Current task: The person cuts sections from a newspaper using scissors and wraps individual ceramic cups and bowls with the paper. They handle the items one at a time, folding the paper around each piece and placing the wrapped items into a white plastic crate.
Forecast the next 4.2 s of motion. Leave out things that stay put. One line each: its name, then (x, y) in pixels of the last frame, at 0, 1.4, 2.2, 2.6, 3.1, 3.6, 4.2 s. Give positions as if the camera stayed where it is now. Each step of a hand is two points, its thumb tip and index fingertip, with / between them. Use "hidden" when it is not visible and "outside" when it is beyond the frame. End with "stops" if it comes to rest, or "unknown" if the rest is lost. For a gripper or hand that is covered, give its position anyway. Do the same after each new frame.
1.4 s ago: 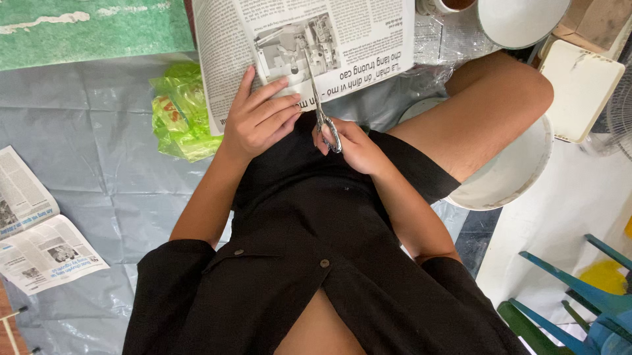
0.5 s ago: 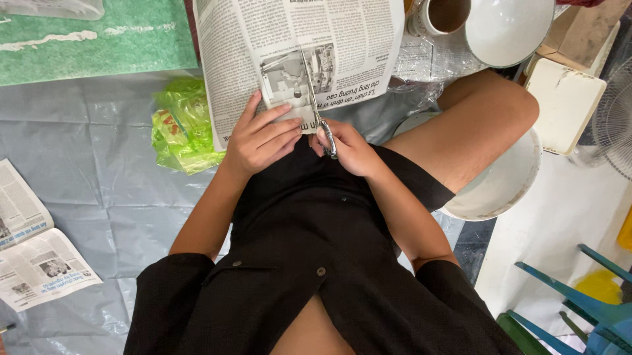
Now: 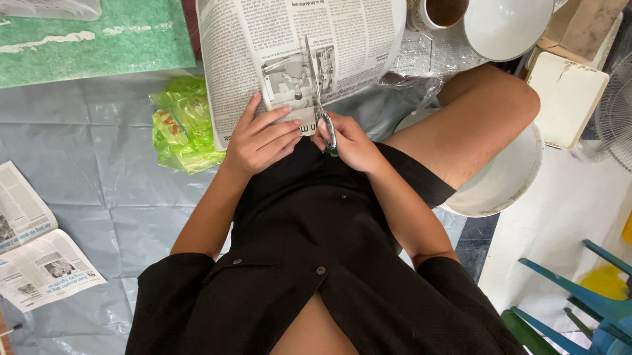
metal scissors: (320, 108) (319, 100) (316, 98) (321, 90) (319, 87) (316, 74) (319, 67)
newspaper sheet with blue label: (286, 61) (279, 69) (268, 68) (258, 72) (256, 74) (257, 80) (259, 84)
left hand: (298, 139)/(297, 135) (303, 151)/(300, 146) (301, 156)/(298, 155) (303, 163)/(300, 161) (301, 161)/(298, 160) (302, 169)/(299, 167) (300, 174)/(299, 171)
right hand: (318, 125)/(323, 140) (316, 113)/(315, 130) (312, 115)/(320, 133) (322, 105)/(326, 124) (321, 105)/(326, 124) (313, 89)/(320, 108) (312, 75)/(311, 95)

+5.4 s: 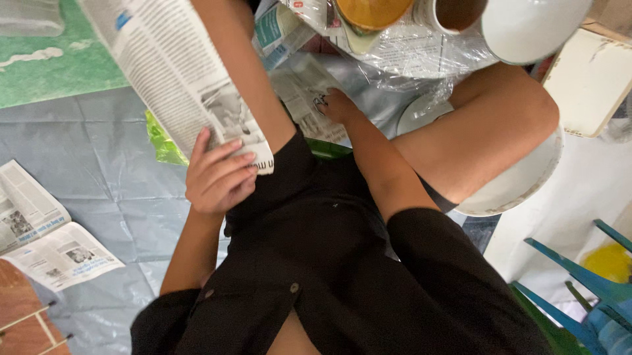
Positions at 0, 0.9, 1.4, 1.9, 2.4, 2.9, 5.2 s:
newspaper sheet with blue label: (183, 74) (257, 65) (275, 89) (254, 88) (265, 107) (271, 93) (306, 85)
left hand: (258, 169)/(250, 168) (306, 185)/(303, 182) (249, 175)/(240, 157) (193, 128)/(188, 107) (176, 84)/(169, 59) (185, 77)/(187, 71) (237, 69)/(238, 70)
right hand: (311, 104)/(317, 99) (344, 70)/(322, 73) (332, 108)/(333, 82) (349, 110)/(335, 81) (351, 80)/(350, 72) (358, 91)/(355, 90) outside

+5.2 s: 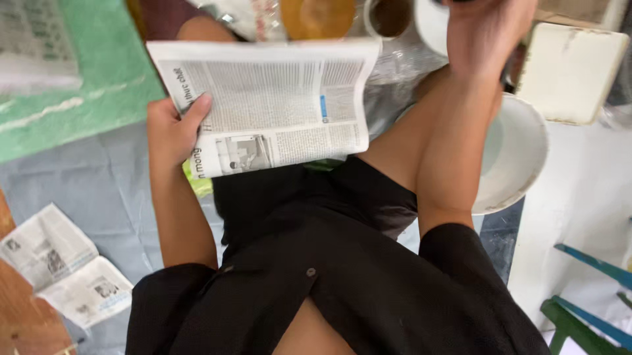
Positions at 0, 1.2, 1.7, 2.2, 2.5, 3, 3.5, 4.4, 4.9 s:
newspaper sheet with blue label: (269, 106) (254, 88) (254, 81) (255, 118) (264, 110) (233, 130) (230, 141) (241, 145) (228, 147)
small black ceramic bowl: (469, 4) (250, 107) (248, 105) (245, 112) (245, 112) (241, 140) hidden hidden hidden
left hand: (208, 103)/(211, 104) (206, 156)/(211, 143) (215, 136)/(203, 123) (219, 120)/(205, 116) (220, 121)/(205, 116) (223, 128)/(206, 110) (239, 108)/(224, 91) (249, 130)/(240, 107) (225, 123)/(214, 101)
right hand: outside (252, 147)/(243, 146) (248, 144)/(232, 143) (286, 82)/(301, 48) (288, 80)/(290, 65) (247, 134)/(235, 123) (250, 143)/(236, 134) (292, 153)/(297, 129) (276, 166)/(256, 123)

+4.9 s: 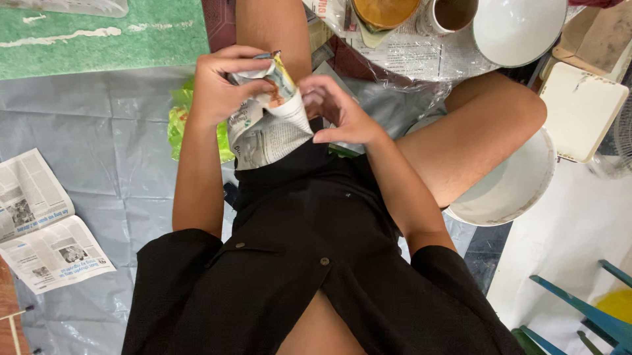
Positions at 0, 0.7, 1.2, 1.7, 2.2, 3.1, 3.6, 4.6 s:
newspaper sheet with blue label: (271, 113) (271, 118) (279, 117) (271, 129) (273, 127) (280, 118) (280, 114) (299, 94)
left hand: (272, 90)/(268, 65) (242, 73)/(229, 53) (263, 78)/(256, 65) (259, 98)/(263, 80) (266, 114)/(269, 96) (256, 107)/(273, 97) (256, 107)/(273, 95) (285, 112)/(280, 70)
right hand: (313, 142)/(304, 95) (326, 115)/(335, 111) (329, 122)/(334, 127) (273, 115)/(278, 115) (288, 160)/(271, 130) (273, 159)/(272, 148) (274, 159)/(269, 155) (305, 98)/(318, 69)

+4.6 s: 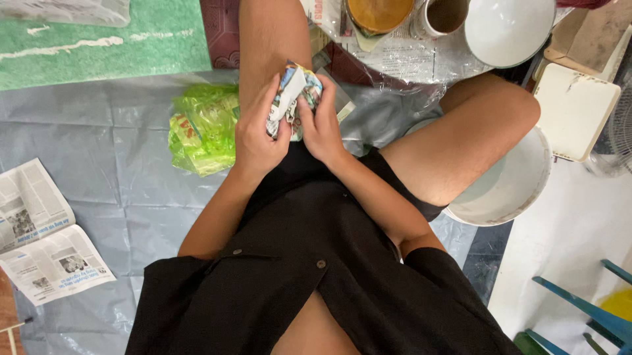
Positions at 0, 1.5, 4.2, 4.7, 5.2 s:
newspaper sheet with blue label: (294, 99) (364, 25) hidden hidden hidden
left hand: (281, 116)/(275, 76) (354, 28)/outside unknown
right hand: (300, 102)/(313, 74) (366, 53)/(400, 3) (296, 17)/outside (301, 80)/(297, 82) (321, 88)/(351, 87)

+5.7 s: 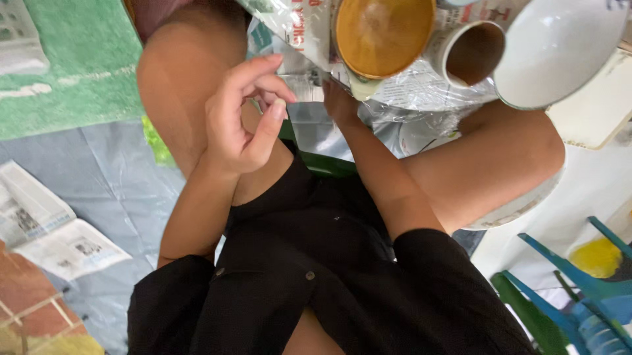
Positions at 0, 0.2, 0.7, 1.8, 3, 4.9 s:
newspaper sheet with colour photo: (301, 84) (315, 113) hidden hidden hidden (266, 274)
left hand: (279, 101)/(270, 62) (290, 89)/(283, 47) (330, 155)/(334, 94) (384, 235)/(395, 214) (395, 234)/(433, 194) (189, 163)/(188, 150)
right hand: (322, 82)/(334, 77) (322, 82)/(330, 81) (384, 190)/(384, 183) (569, 278)/(571, 266) (448, 280)/(460, 265) outside

